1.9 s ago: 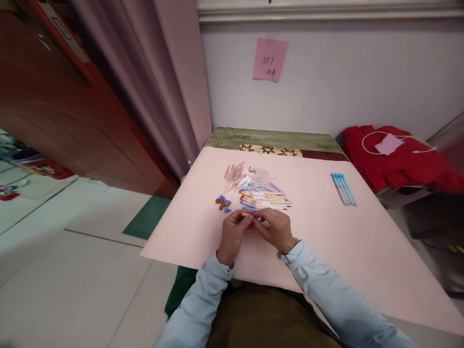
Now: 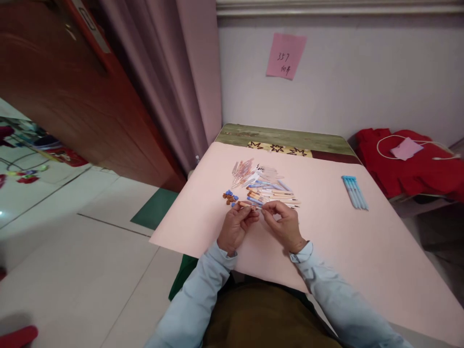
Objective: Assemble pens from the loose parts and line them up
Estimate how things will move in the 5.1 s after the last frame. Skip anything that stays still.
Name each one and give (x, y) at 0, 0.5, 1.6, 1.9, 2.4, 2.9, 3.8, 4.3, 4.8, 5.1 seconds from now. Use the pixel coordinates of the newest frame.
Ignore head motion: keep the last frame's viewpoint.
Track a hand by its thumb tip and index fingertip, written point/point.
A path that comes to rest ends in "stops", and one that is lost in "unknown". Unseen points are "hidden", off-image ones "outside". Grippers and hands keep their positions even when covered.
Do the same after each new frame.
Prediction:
left hand: (252, 207)/(251, 206) (255, 211)/(252, 212) (243, 202)/(243, 203) (243, 203)/(243, 203) (244, 203)/(244, 203) (249, 203)/(247, 203) (254, 208)/(253, 210) (240, 201)/(238, 203) (242, 202)/(242, 203) (242, 203)/(242, 204)
right hand: (265, 211)/(264, 210) (260, 215)/(261, 214) (263, 188)/(261, 191) (259, 186)/(261, 185) (266, 188)/(266, 188) (261, 202)/(266, 203) (256, 212)/(259, 212) (288, 187)/(286, 190) (275, 208)/(275, 209) (273, 212)/(270, 212)

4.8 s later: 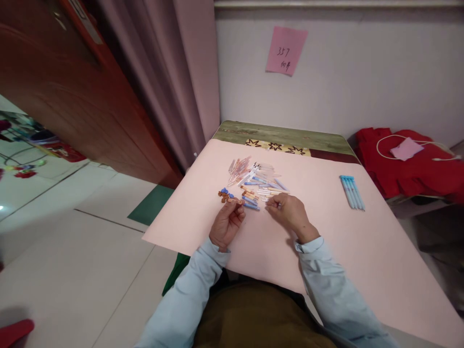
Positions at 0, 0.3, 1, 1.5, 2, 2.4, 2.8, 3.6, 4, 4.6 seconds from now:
peach pen with brown end: (236, 202) (235, 202) (242, 205) (241, 205) (245, 207) (236, 200) (239, 202) (244, 196) (248, 198) (240, 196)
left hand: (236, 201)/(236, 202) (236, 201)/(236, 202) (246, 206)/(245, 207) (246, 206)/(245, 208) (248, 208)/(248, 213) (237, 201)/(238, 202) (238, 203)/(239, 202) (245, 199)/(247, 198) (249, 199)/(251, 195) (238, 198)/(239, 196)
right hand: (270, 207)/(270, 208) (268, 211)/(265, 211) (252, 212)/(253, 209) (251, 211)/(254, 212) (250, 215)/(252, 212) (289, 187)/(287, 190) (294, 201)/(294, 203) (288, 203)/(287, 206) (275, 211)/(276, 214) (293, 203)/(291, 200)

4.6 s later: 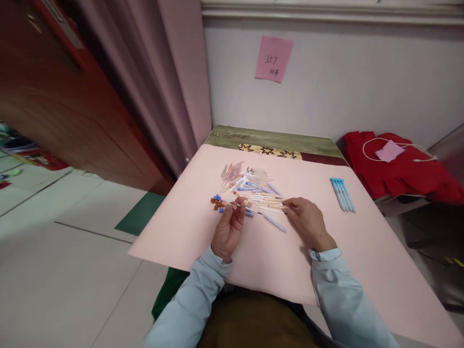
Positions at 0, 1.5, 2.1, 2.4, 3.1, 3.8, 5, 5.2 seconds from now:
peach pen with brown end: (233, 204) (230, 204) (231, 204) (232, 204) (236, 206) (246, 209) (255, 200) (255, 200)
left hand: (231, 206)/(232, 204) (227, 205)/(227, 204) (226, 204)/(224, 203) (228, 204)/(228, 205) (233, 205)/(236, 205) (243, 208)/(244, 206) (250, 194)/(250, 195) (251, 196)/(251, 196)
right hand: (287, 208)/(285, 205) (271, 221)/(271, 221) (276, 218)/(276, 221) (269, 219)/(269, 218) (268, 217)/(268, 215) (268, 218)/(266, 215) (268, 211)/(272, 203) (271, 209)/(272, 212)

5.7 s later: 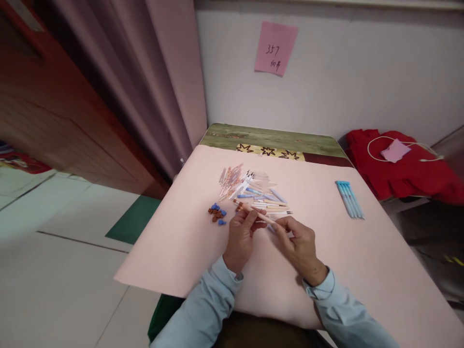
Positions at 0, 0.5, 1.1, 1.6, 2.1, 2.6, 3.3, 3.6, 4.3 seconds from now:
peach pen with brown end: (259, 215) (261, 217) (261, 218) (261, 218) (262, 220) (269, 210) (270, 210) (273, 207) (269, 212)
left hand: (258, 211)/(259, 211) (261, 213)/(263, 214) (264, 216)/(267, 216) (262, 216)/(264, 217) (264, 217)/(267, 218) (238, 213)/(236, 214) (195, 208)/(196, 208) (249, 207)/(247, 204) (245, 210)/(242, 205)
right hand: (275, 225)/(276, 229) (272, 228)/(274, 229) (273, 229)/(272, 227) (269, 231)/(271, 223) (270, 231)/(269, 230) (279, 224)/(278, 219) (280, 223)/(278, 218) (286, 217)/(282, 213) (283, 220)/(280, 215)

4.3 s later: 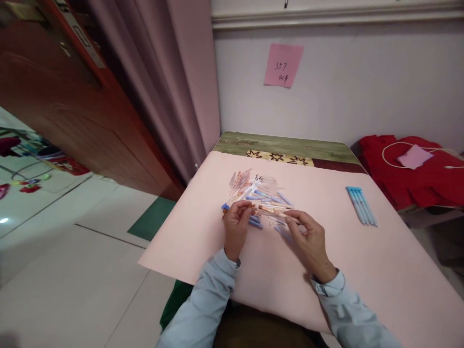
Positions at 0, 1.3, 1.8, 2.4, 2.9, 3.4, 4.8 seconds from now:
peach pen with brown end: (276, 212) (269, 218) (271, 215) (376, 195) (351, 193) (353, 194) (364, 201)
peach pen barrel: (245, 207) (244, 206) (244, 202) (254, 202) stops
right hand: (289, 219)/(286, 215) (278, 225)/(279, 225) (277, 222)/(277, 223) (376, 209)/(377, 216) (351, 204)/(353, 206) (354, 204)/(356, 208) (350, 202)/(369, 198)

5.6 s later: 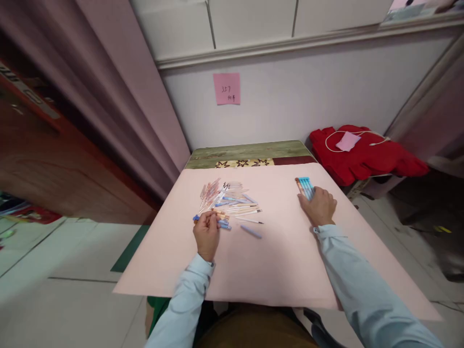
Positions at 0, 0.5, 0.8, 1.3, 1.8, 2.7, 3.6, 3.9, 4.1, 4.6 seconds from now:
right hand: (302, 194)/(315, 189) (302, 196)/(316, 189) (300, 201)/(313, 193) (296, 208)/(312, 200) (296, 209)/(311, 198) (298, 206)/(314, 198) (330, 207)/(334, 203) (290, 218)/(292, 216) (266, 224)/(266, 224) (261, 227)/(261, 227)

